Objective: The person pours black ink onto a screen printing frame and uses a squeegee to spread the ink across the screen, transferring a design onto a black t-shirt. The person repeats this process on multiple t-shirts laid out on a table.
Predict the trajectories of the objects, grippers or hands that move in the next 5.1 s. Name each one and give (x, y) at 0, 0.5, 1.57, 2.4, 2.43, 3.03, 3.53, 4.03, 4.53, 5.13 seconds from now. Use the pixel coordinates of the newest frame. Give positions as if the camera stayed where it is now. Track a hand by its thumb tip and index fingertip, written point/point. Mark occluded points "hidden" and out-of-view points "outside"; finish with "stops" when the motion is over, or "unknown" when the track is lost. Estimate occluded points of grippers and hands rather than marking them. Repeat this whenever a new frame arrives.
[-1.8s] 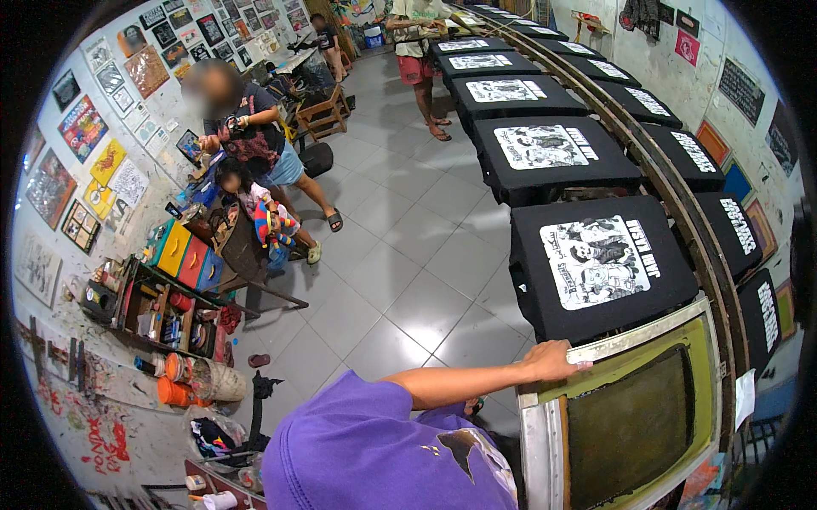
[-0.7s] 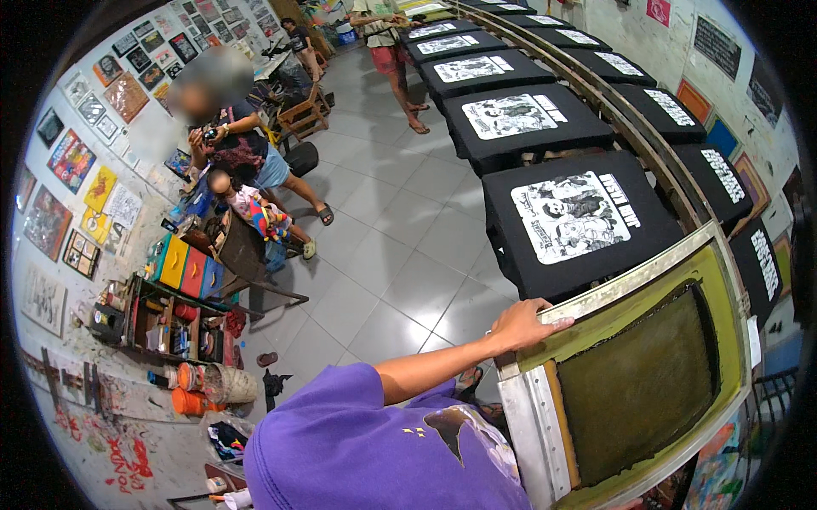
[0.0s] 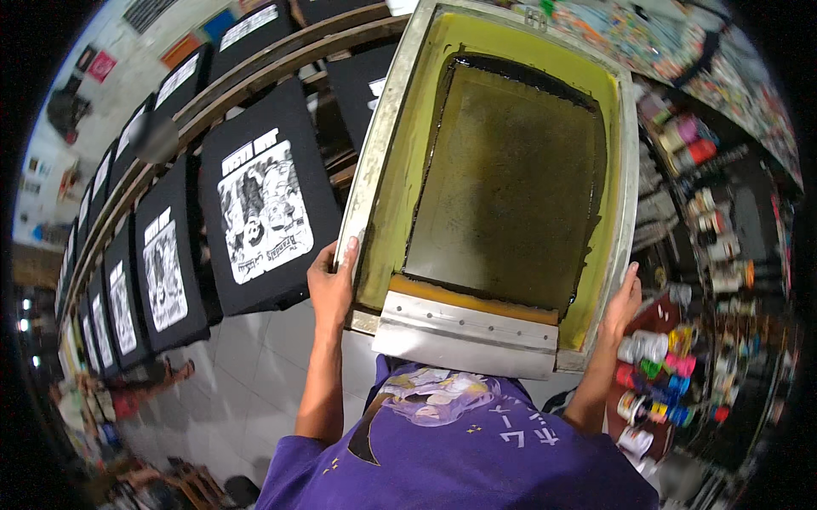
yellow-green screen printing frame with black ink: (500, 189) (560, 258) (602, 395) (600, 481) (606, 478) (677, 431) (698, 409) (702, 402) (715, 391) (727, 395)
metal-handled squeegee: (468, 329) (473, 354) (491, 367) (515, 443) (522, 442) (618, 446) (652, 442) (662, 443) (683, 428) (700, 431)
left hand: (352, 245)/(347, 247) (404, 231)/(397, 240) (589, 265)/(577, 266) (648, 366)/(644, 358) (649, 366)/(646, 357) (681, 361)/(674, 354) (697, 341)/(677, 341) (704, 347)/(693, 346) (718, 344)/(704, 341) (716, 358)/(702, 355)
right hand: (637, 265)/(620, 274) (616, 373)/(606, 373) outside outside outside outside (686, 487)/(669, 495) (698, 475)/(685, 481) (715, 457)/(700, 465) (723, 448)/(710, 457)

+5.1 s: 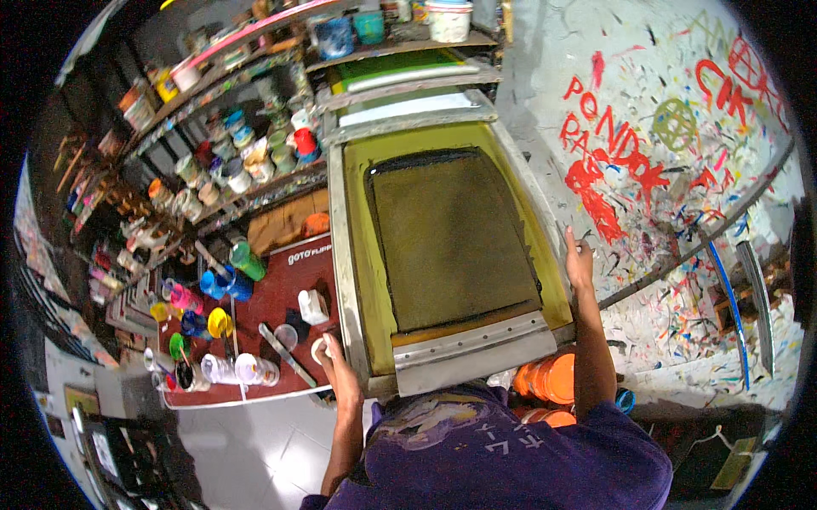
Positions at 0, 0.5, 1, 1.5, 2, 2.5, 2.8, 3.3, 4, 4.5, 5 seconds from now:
yellow-green screen printing frame with black ink: (449, 245) (458, 229) (446, 198) (435, 185) (425, 166) (421, 155) (419, 143) stops
metal-handled squeegee: (472, 353) (496, 322) (477, 277) (462, 248) (442, 196) (425, 159) (424, 146) stops
left hand: (325, 336)/(328, 338) (373, 330)/(354, 329) (363, 281)/(348, 282) (344, 253)/(332, 254) (342, 204)/(335, 205) (331, 166)/(333, 166) (325, 155)/(332, 156) (464, 306)/(463, 309) (481, 441)/(477, 435) (469, 460)/(466, 460) (398, 437)/(391, 443)
right hand: (568, 229)/(571, 248) (565, 201)/(566, 217) (548, 177)/(548, 183) (552, 216)/(561, 200) (536, 162)/(539, 159) (536, 293)/(546, 291) (530, 394)/(540, 385) (499, 419)/(503, 420) outside outside outside

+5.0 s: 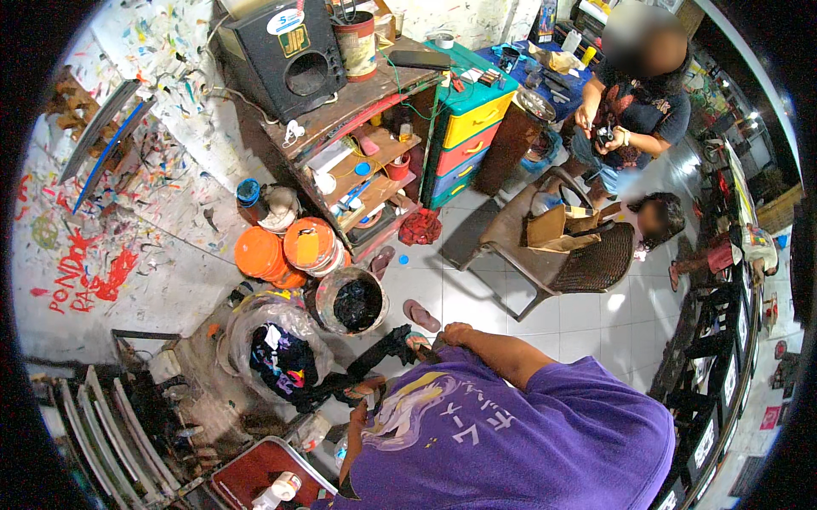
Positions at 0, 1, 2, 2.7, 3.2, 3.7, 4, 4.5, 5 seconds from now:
screen printing frame with white ink: (92, 440) (92, 440) (92, 440) (92, 440) (92, 440) (92, 440) (92, 440) hidden (89, 456)
left hand: (355, 398)/(366, 400) (402, 407)/(395, 411) (305, 502)/(306, 505) (347, 474)/(351, 472) (163, 486)/(166, 492) (167, 486)/(170, 493) (160, 488)/(163, 493) (151, 509)/(158, 507) (158, 499)/(176, 501)
right hand: (442, 343)/(444, 338) (438, 328)/(449, 317) (200, 378)/(205, 374) (106, 397)/(104, 379) (99, 391)/(101, 380) (99, 381)/(98, 368) (94, 377)/(100, 374) (83, 383)/(90, 386) (92, 348)/(102, 349)

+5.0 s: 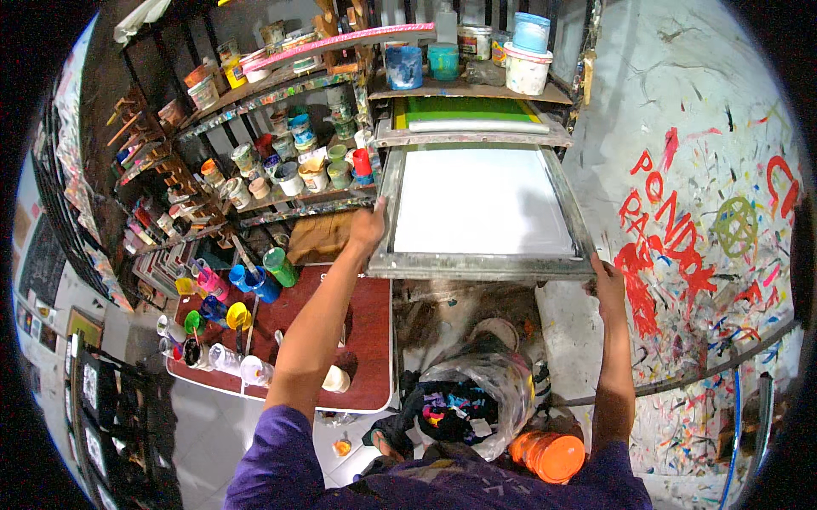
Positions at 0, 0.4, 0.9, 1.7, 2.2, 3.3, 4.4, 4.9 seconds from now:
screen printing frame with white ink: (479, 204) (486, 218) (470, 343) (198, 400) (116, 442) hidden hidden outside
left hand: (382, 198)/(373, 218) (385, 219)/(378, 246) (350, 373)/(354, 378) (198, 503)/(194, 492) outside outside outside outside
right hand: (595, 254)/(586, 265) (592, 228)/(596, 250) (593, 412)/(587, 413) (394, 471)/(427, 442) outside/(308, 485) unknown

